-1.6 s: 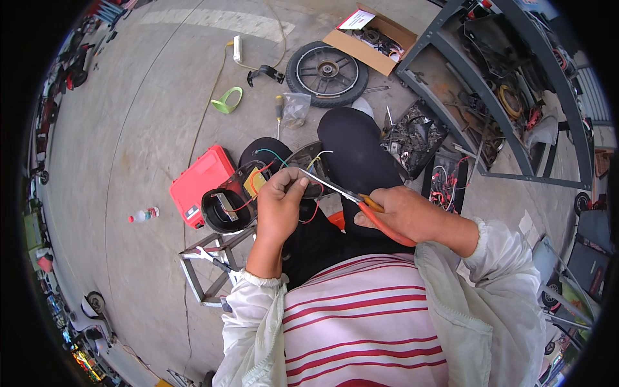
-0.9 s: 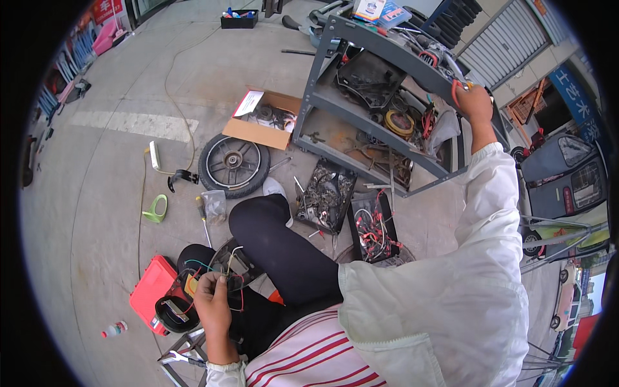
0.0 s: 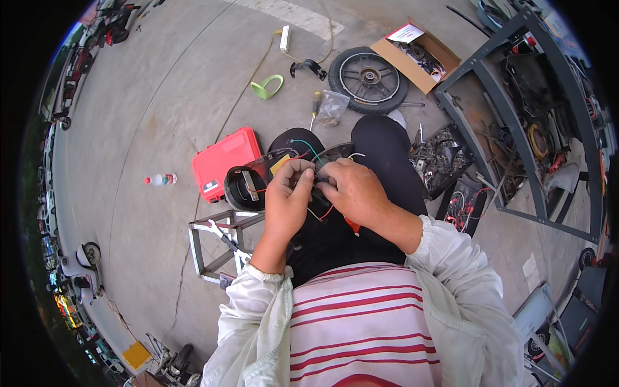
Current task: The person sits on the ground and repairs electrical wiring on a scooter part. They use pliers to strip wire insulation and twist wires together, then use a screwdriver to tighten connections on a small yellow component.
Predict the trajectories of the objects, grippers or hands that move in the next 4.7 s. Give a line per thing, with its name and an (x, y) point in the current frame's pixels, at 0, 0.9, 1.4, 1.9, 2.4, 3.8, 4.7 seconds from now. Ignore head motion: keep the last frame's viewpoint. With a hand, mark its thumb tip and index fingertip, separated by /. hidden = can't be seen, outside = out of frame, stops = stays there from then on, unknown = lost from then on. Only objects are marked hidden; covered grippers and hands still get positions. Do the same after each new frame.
black scooter part with colored wires: (287, 164) (291, 170) (292, 169) (291, 168) (290, 168) (300, 169) (298, 168)
left hand: (308, 172)/(311, 167) (298, 186)/(295, 179) (308, 185)/(305, 179) (311, 183)/(306, 182) (312, 187)/(306, 182) (302, 192)/(300, 186) (305, 193)/(304, 186)

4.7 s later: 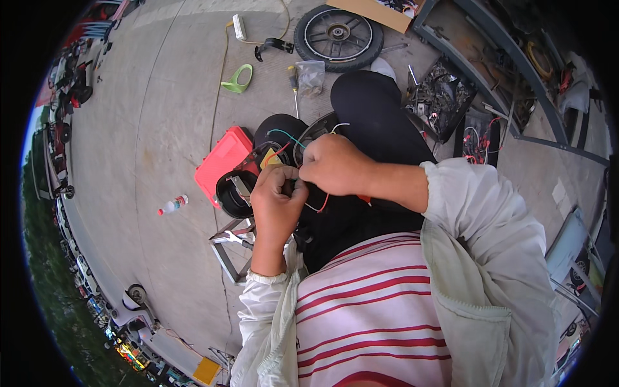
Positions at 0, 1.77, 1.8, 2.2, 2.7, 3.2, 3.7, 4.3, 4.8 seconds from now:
right hand: (308, 175)/(310, 170) (310, 172)/(316, 170) (312, 173)/(317, 171) (319, 173)/(314, 170) (316, 177)/(317, 159) (314, 176)/(314, 168) (319, 175)/(316, 170) (323, 175)/(313, 168) (315, 178)/(319, 174)

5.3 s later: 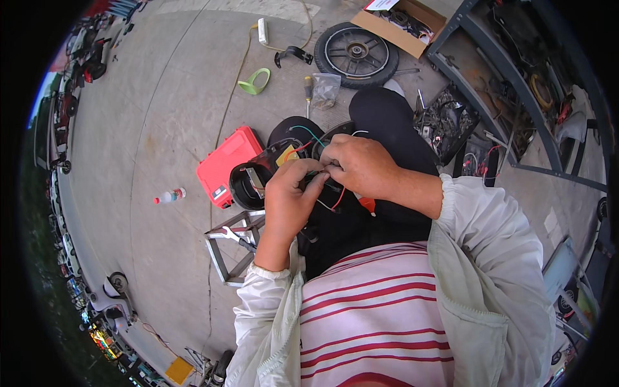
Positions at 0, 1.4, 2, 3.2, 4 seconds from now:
left hand: (321, 175)/(318, 168) (319, 177)/(316, 173) (320, 182)/(313, 179) (323, 190)/(315, 172) (287, 185)/(285, 182)
right hand: (330, 170)/(330, 165) (334, 173)/(336, 169) (334, 177)/(336, 173) (458, 133)/(456, 130) (413, 149)/(412, 144)

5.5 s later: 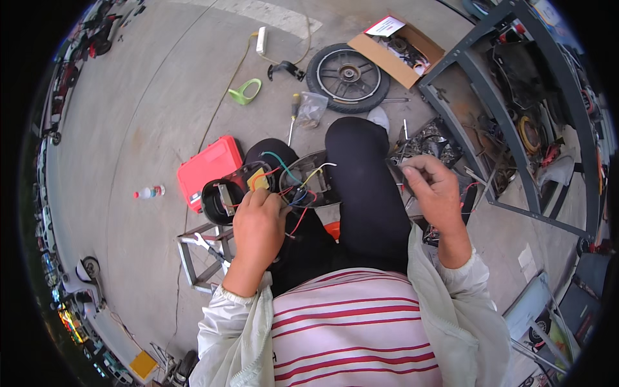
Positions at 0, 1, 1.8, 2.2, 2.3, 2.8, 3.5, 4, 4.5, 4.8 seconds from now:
double open-end wrench with taped handle: (216, 254) (216, 254) (216, 254) (216, 254) (216, 254) (216, 254) (217, 251) (177, 217) (271, 176) (267, 182)
left hand: (285, 207)/(280, 206) (242, 202)/(240, 197) (232, 217)/(233, 212) (236, 211)/(238, 206) (234, 206)/(236, 202) (161, 216)/(165, 211) (217, 245)/(216, 254) (170, 222)/(180, 194) (267, 183)/(270, 157) (271, 191)/(265, 162)
right hand: (407, 169)/(405, 165) (436, 156)/(433, 150) (439, 175)/(436, 171) (469, 159)/(469, 155) (502, 151)/(501, 148) (487, 153)/(484, 152) (465, 146)/(462, 145) (355, 177)/(353, 164) (307, 219)/(308, 195) (304, 212)/(308, 207)

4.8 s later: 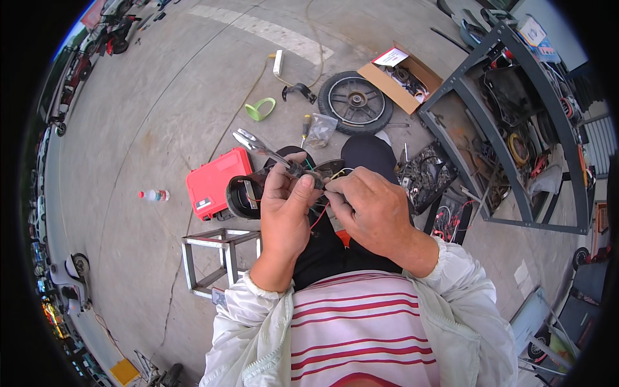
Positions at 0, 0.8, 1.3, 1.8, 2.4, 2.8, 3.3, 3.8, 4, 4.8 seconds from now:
double open-end wrench with taped handle: (300, 172) (316, 177) (316, 183) (313, 189) (317, 196) (317, 196) (330, 204) (344, 238) (347, 236) (328, 192)
strip of black electrical tape: hidden (342, 192) (347, 192) (350, 195) (353, 201) (361, 198) (377, 203) (393, 218) (393, 217) (361, 171)
left hand: (307, 176)/(301, 154) (314, 182)/(318, 149) (320, 179)/(318, 154) (322, 186)/(316, 159) (331, 193)/(319, 167) (321, 206)/(320, 168) (332, 213)/(338, 178) (355, 255)/(383, 219) (353, 254)/(380, 218) (327, 211)/(346, 157)
right hand: (334, 196)/(339, 189) (351, 186)/(353, 186) (363, 184)/(363, 184) (371, 181)/(371, 183) (377, 188)/(379, 190) (387, 182)/(387, 184) (405, 181)/(401, 184) (411, 192)/(407, 193) (408, 196)/(401, 194) (584, 168)/(586, 176)

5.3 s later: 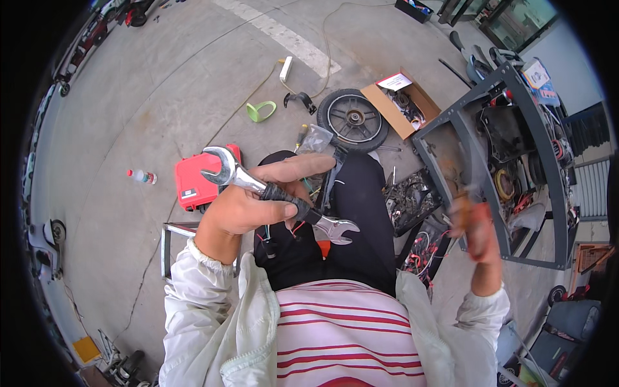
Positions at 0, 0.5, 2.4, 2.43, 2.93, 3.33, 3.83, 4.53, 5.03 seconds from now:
orange-handled scissors: (475, 205) (368, 249) hidden hidden hidden hidden hidden hidden hidden
black scooter part with colored wires: (298, 190) (298, 190) (298, 190) (298, 190) (298, 190) (298, 190) (298, 190) (282, 184) (280, 185)
double open-end wrench with taped handle: (284, 199) (262, 214) (220, 237) (218, 239) (175, 222) (191, 239) (204, 235) stops
strip of black electrical tape: (331, 180) (304, 193) (272, 206) (269, 207) (294, 195) (353, 188) (340, 183) (307, 180) (302, 186)
left hand: (301, 214)/(322, 161) (270, 226)/(299, 175) (231, 266)/(261, 219) (229, 267)/(259, 221) (193, 238)/(193, 225) (194, 241)/(195, 238) (183, 218)/(177, 216) (286, 212)/(283, 190) (284, 209)/(285, 196)
right hand: (481, 226)/(463, 212) (384, 284)/(381, 263) (269, 215)/(265, 213) (266, 215)/(263, 212) (300, 186)/(294, 186) (362, 176)/(357, 177) (341, 180)/(339, 179) (300, 183)/(306, 176) (295, 191)/(300, 182)

